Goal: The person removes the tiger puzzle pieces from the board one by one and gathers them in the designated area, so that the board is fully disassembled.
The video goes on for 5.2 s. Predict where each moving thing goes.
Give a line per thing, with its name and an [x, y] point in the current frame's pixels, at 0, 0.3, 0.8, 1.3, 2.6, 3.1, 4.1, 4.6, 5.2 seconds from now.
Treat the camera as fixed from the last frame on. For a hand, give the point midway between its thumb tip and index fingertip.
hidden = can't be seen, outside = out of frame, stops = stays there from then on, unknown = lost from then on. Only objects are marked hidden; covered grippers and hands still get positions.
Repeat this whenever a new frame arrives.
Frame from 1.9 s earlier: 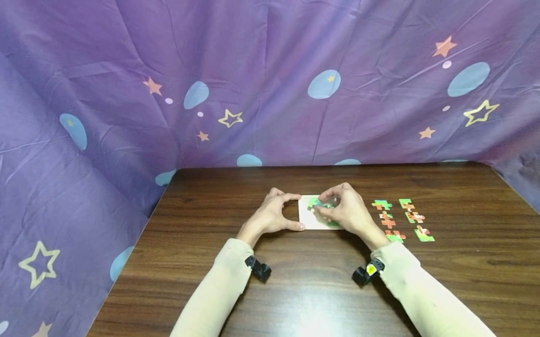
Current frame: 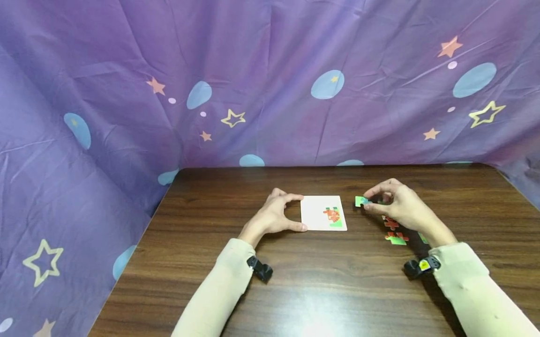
orange and teal edge puzzle piece: [332, 212] [332, 212] [332, 212] [332, 212] [332, 212] [331, 213] [329, 214] [329, 211] [350, 196]
right hand: [369, 201] [368, 203] [368, 204] [368, 200] [339, 205] [340, 213] [339, 214] [341, 211] [360, 197]

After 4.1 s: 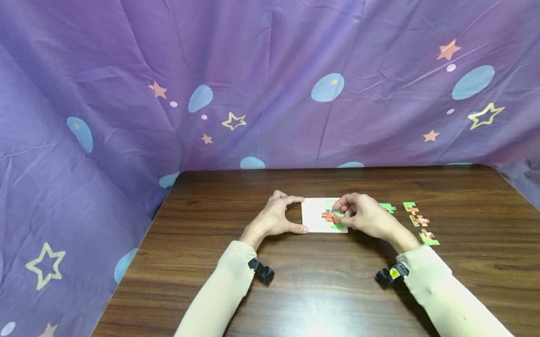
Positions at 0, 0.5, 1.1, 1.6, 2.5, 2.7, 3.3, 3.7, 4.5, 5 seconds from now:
orange and teal edge puzzle piece: [330, 215] [330, 213] [351, 198] [365, 205] [364, 222] stops
right hand: [340, 215] [342, 212] [361, 199] [375, 204] [373, 221] [372, 221] [373, 221] [373, 218] [348, 213] [341, 219]

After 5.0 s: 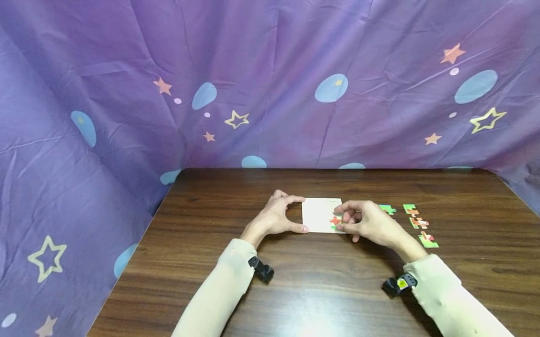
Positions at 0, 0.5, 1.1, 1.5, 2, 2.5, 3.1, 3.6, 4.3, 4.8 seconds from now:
orange and green corner puzzle piece: [335, 223] [337, 224] [337, 223] [336, 222] [337, 222] [346, 207] [374, 194] [381, 209] [373, 239] [374, 240]
right hand: [341, 220] [341, 223] [341, 223] [339, 222] [339, 222] [351, 206] [378, 194] [386, 208] [377, 236] [377, 236]

